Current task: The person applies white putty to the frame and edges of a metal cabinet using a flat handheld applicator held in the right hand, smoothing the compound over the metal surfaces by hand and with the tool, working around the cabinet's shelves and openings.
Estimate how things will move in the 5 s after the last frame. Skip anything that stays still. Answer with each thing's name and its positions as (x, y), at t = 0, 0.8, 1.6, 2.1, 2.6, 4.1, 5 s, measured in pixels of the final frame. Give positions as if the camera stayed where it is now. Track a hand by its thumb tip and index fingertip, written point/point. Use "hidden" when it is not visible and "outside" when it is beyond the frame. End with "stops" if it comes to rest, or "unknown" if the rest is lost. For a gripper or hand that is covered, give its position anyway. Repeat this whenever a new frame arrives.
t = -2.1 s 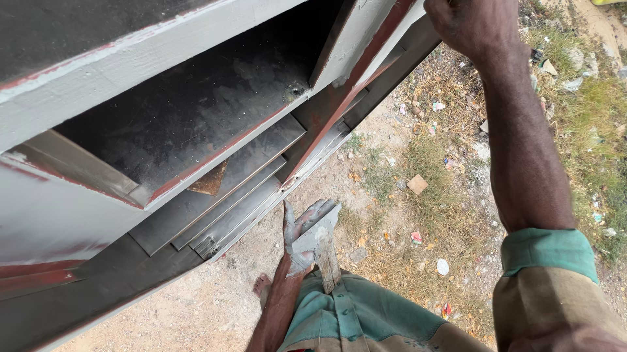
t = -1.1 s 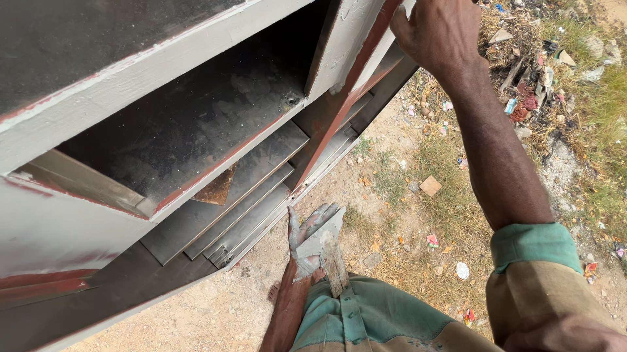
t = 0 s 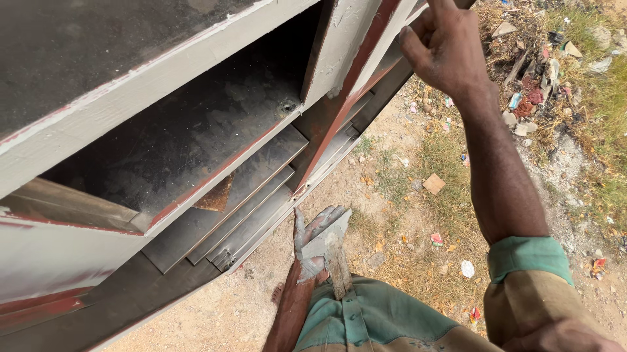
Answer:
putty-covered flat metal scraper: (333, 251) (326, 248) (346, 178) (332, 38) (316, 18) (324, 232) (309, 23)
left hand: (293, 211)/(333, 207) (286, 213)/(327, 208) (234, 208)/(262, 178) (244, 282)/(261, 250) (237, 276)/(256, 245) (256, 219)/(269, 179) (241, 283)/(258, 252)
right hand: (415, 30)/outside (330, 245)/(330, 220) (350, 205)/(345, 169) (333, 93)/(353, 28) (316, 73)/(346, 14) (348, 254)/(327, 224) (306, 74)/(339, 15)

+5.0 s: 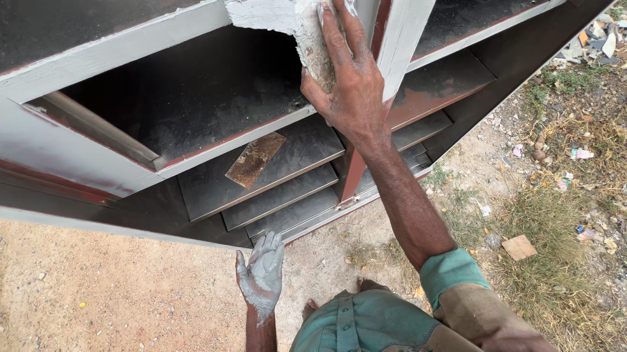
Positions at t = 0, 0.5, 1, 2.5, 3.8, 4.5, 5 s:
putty-covered flat metal scraper: (306, 27) (308, 65) (316, 130) (320, 61) (322, 126) (306, 265) (315, 275)
left hand: (236, 252)/(265, 235) (251, 247)/(278, 235) (255, 256)/(279, 244) (240, 248)/(271, 225) (246, 265)/(272, 246) (264, 239)/(293, 216) (280, 213)/(295, 210)
right hand: (309, 75)/(326, 20) (311, 106)/(323, 57) (317, 162)/(322, 126) (323, 109)/(338, 53) (320, 154)/(322, 120) (332, 283)/(320, 248) (334, 290)/(316, 259)

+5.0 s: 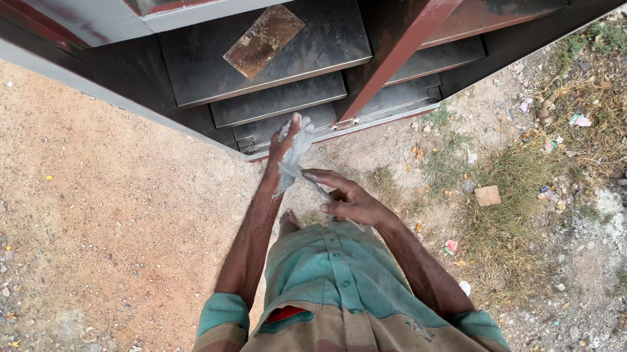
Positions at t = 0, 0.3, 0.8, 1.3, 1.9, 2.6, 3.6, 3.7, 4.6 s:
putty-covered flat metal scraper: (315, 188) (358, 134) (337, 38) (332, 46) (328, 26) (333, 148) (348, 41) (336, 49) (329, 159)
left hand: (288, 116)/(301, 117) (248, 138)/(276, 136) (226, 207)/(250, 203) (232, 204)/(255, 202) (235, 202)/(257, 201) (255, 137)/(285, 122) (209, 185)/(241, 174) (214, 182)/(244, 172) (229, 105)/(279, 87)
right hand: (333, 205)/(319, 173) (357, 152)/(354, 126) (331, 64)/(358, 34) (323, 73)/(343, 42) (321, 54)/(346, 25) (327, 186)/(323, 150) (344, 68)/(362, 24) (341, 88)/(348, 42) (331, 185)/(330, 152)

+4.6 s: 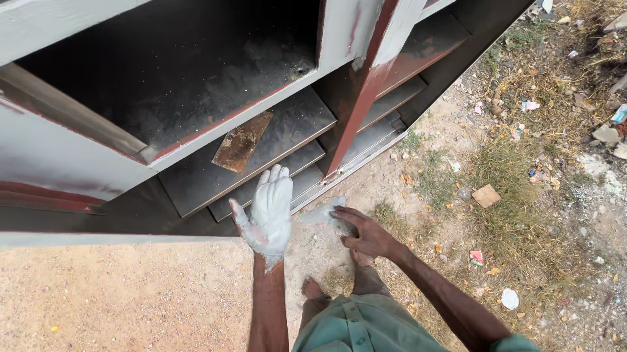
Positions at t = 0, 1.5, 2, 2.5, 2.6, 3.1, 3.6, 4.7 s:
putty-covered flat metal scraper: (331, 218) (370, 212) (439, 165) (393, 206) (411, 181) outside outside outside
left hand: (230, 204)/(268, 173) (274, 181)/(311, 160) (333, 170)/(363, 146) (332, 139)/(362, 137) (328, 143)/(348, 139) (328, 192)/(344, 181) (347, 198)/(361, 183) (369, 157)/(378, 139)
right hand: (342, 241)/(330, 211) (380, 240)/(372, 205) (455, 170)/(441, 174) (414, 216)/(390, 201) (431, 185)/(404, 182) outside outside outside

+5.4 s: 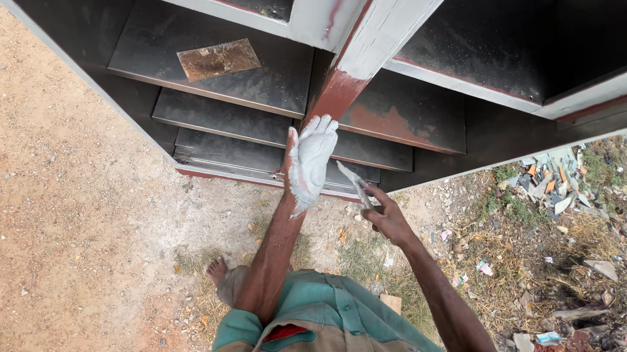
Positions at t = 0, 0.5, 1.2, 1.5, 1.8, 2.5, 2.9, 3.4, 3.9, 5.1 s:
putty-covered flat metal scraper: (358, 186) (417, 117) (449, 17) (443, 16) (463, 19) (451, 122) (323, 193) (327, 210) (407, 66) (437, 43)
left hand: (287, 133)/(319, 120) (281, 127)/(309, 127) (279, 167)/(303, 165) (284, 169)/(307, 166) (292, 169)/(313, 166) (297, 140)/(334, 125) (279, 161)/(309, 141) (276, 128)/(338, 132) (278, 164)/(305, 160) (276, 173)/(302, 167)
right hand: (362, 211)/(362, 178) (415, 160)/(426, 118) (498, 35)/(467, 14) (498, 32)/(464, 9) (507, 49)/(483, 26) (473, 153)/(439, 122) (336, 228)/(333, 195) (346, 238)/(336, 209) (440, 82)/(420, 55) (488, 70)/(466, 50)

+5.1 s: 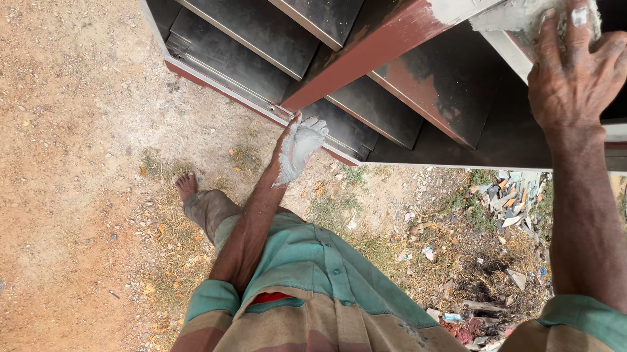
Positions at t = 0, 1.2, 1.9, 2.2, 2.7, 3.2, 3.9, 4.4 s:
putty-covered flat metal scraper: (529, 16) (448, 28) (488, 40) (440, 120) (280, 125) (346, 119) outside outside
left hand: (299, 101)/(325, 105) (276, 105)/(301, 105) (304, 96)/(326, 95) (320, 81)/(359, 81) (223, 57)/(274, 47) (287, 24)/(335, 49) (209, 56)/(243, 76) (180, 81)/(212, 98)
right hand: (561, 68)/(557, 35) (476, 49)/(465, 24) (493, 77)/(495, 46) (455, 157)/(435, 121) (286, 165)/(290, 125) (357, 140)/(346, 108) outside outside

